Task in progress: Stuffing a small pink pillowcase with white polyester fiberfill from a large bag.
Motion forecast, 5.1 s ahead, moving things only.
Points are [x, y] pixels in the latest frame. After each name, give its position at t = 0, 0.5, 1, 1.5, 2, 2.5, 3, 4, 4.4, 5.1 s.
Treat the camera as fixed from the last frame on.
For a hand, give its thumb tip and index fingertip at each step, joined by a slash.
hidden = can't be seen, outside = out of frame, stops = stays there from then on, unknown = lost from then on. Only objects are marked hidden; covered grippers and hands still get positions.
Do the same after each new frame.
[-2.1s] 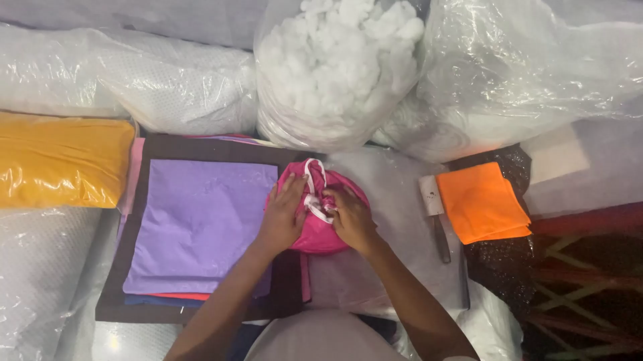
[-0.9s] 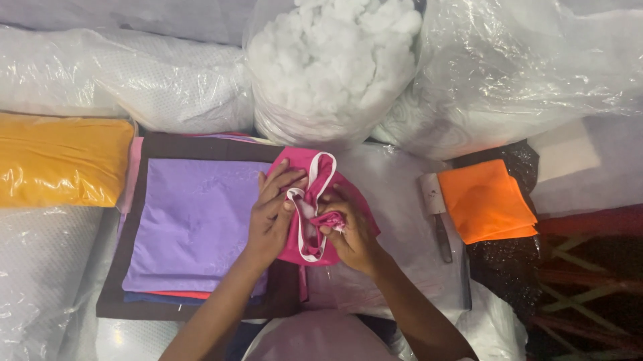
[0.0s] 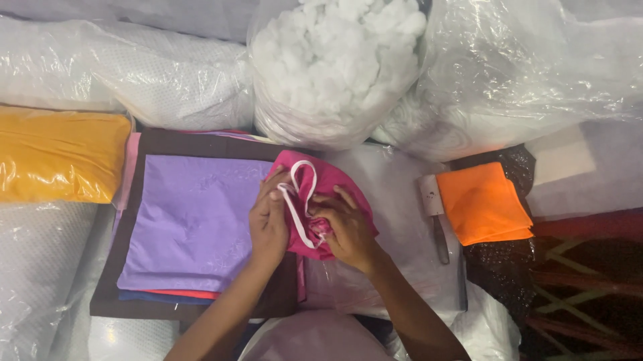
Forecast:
small pink pillowcase with white zipper: [315, 205] [318, 198] [326, 196] [317, 191] [316, 195] [309, 196] [315, 196] [312, 197] [310, 193] [310, 200]
left hand: [273, 192]/[293, 179] [317, 201]/[320, 178] [267, 178]/[290, 160] [282, 192]/[282, 146] [289, 185]/[299, 171] [302, 192]/[308, 176] [267, 195]/[276, 164] [258, 173]/[268, 173] [261, 162]/[271, 149] [296, 183]/[293, 158]
right hand: [314, 227]/[315, 217] [339, 203]/[340, 191] [386, 184]/[373, 178] [363, 186]/[363, 163] [358, 188]/[352, 178] [337, 197]/[337, 180] [355, 192]/[362, 179] [375, 186]/[384, 177] [357, 184]/[372, 150] [371, 151]/[370, 135]

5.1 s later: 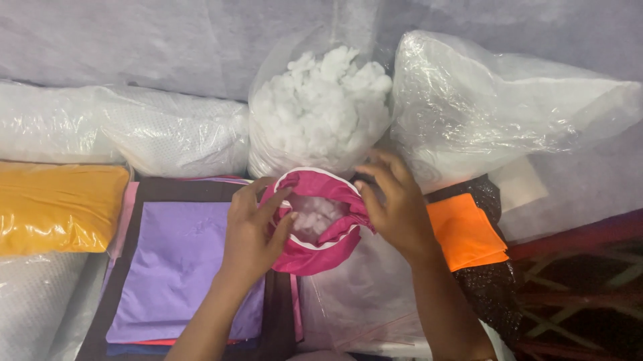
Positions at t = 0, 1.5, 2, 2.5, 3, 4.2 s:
small pink pillowcase with white zipper: [312, 221] [308, 228] [308, 228] [308, 228] [308, 228] [296, 223]
tuft of white fiberfill: hidden [394, 82] [339, 186] [338, 186] [342, 188] [308, 203]
left hand: [295, 213]/[292, 191] [282, 80]/[276, 76] [303, 140]/[308, 108] [325, 198]/[331, 186] [326, 200]/[318, 197] [279, 208]/[288, 175]
right hand: [358, 182]/[357, 169] [393, 81]/[399, 74] [340, 190]/[343, 175] [343, 188]/[350, 178] [353, 186]/[362, 180] [327, 220]/[325, 221]

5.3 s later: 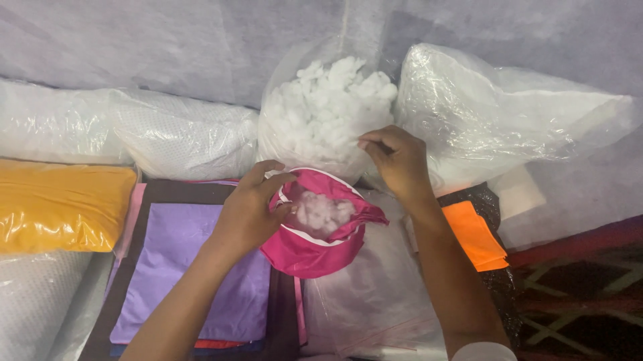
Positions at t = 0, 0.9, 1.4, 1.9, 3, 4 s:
tuft of white fiberfill: hidden [384, 78] [324, 176] hidden hidden hidden
left hand: [288, 209]/[295, 180] [290, 197]/[285, 167] [286, 204]/[278, 199] [282, 203]/[284, 195] [294, 228]/[289, 201] [285, 245]/[286, 216]
right hand: [361, 141]/[359, 138] [387, 77]/[393, 81] [333, 179]/[342, 170] [299, 216]/[288, 209] [371, 218]/[368, 217] [355, 129]/[345, 111]

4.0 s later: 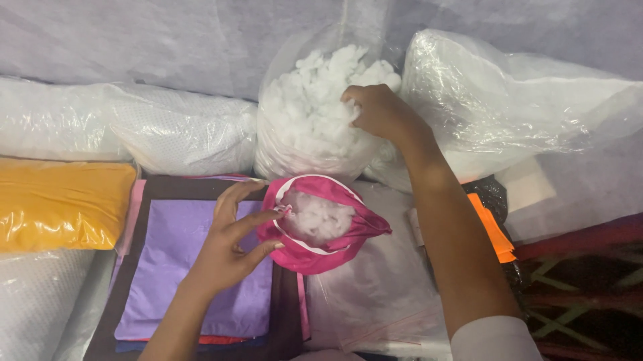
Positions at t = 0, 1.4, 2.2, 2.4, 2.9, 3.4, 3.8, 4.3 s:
tuft of white fiberfill: [352, 107] [390, 65] [316, 214] hidden hidden hidden hidden hidden
left hand: [283, 243]/[283, 214] [314, 112]/[317, 108] [300, 206]/[281, 178] [283, 232]/[271, 214] [274, 219]/[268, 203] [286, 245]/[263, 214] [320, 254]/[325, 226] [305, 258]/[313, 223]
right hand: [355, 121]/[344, 103] [398, 62]/[388, 49] [332, 214]/[324, 206] [319, 239]/[312, 220] [303, 250]/[304, 223] [354, 236]/[371, 218] [376, 222]/[383, 217] [322, 246]/[314, 226]

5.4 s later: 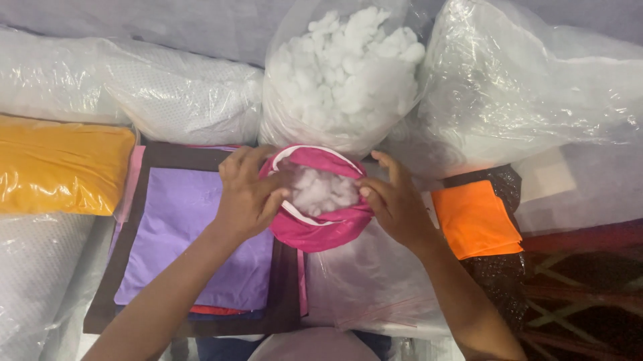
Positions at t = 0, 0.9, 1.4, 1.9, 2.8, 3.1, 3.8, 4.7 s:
tuft of white fiberfill: hidden hidden hidden hidden [342, 72] [326, 59] [270, 129] [274, 183]
wisp of white fiberfill: hidden hidden hidden hidden [407, 67] [414, 94] [389, 83] hidden
left hand: [290, 195]/[292, 179] [279, 190]/[287, 150] [309, 217]/[303, 180] [300, 217]/[299, 204] [348, 81]/[346, 70] [341, 69]/[330, 55] [279, 123]/[273, 128] [262, 198]/[267, 166]
right hand: [367, 189]/[360, 183] [354, 198]/[340, 178] [335, 217]/[329, 197] [376, 156]/[373, 141] [397, 60]/[395, 58] [402, 78]/[424, 80] [371, 67]/[384, 77] [287, 202]/[281, 188]

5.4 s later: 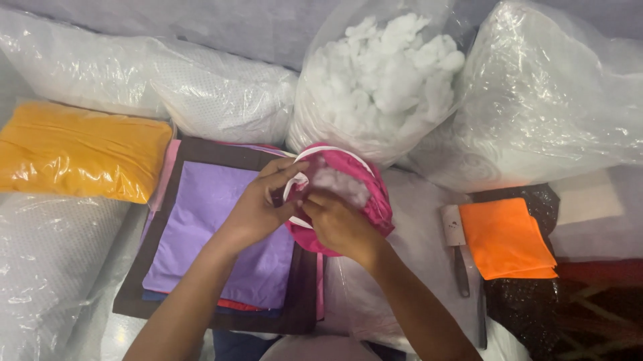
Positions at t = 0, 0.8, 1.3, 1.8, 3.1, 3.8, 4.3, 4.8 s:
small pink pillowcase with white zipper: [336, 199] [357, 201] [356, 201] [360, 199] [371, 210] [371, 210] [358, 206] [358, 205]
large clump of white fiberfill: hidden hidden hidden hidden [393, 119] [353, 168] [382, 195] [378, 197]
left hand: [299, 208]/[310, 166] [340, 230]/[337, 193] [369, 235]/[384, 211] [376, 256]/[386, 214] [419, 143]/[417, 99] [353, 178]/[355, 141] [349, 208]/[380, 188] [361, 214]/[379, 213]
right hand: [312, 213]/[294, 205] [426, 208]/[411, 205] [421, 212]/[416, 185] [420, 212]/[418, 186] [401, 134]/[407, 115] [441, 184]/[440, 177] [408, 214]/[423, 194] [424, 218]/[426, 215]

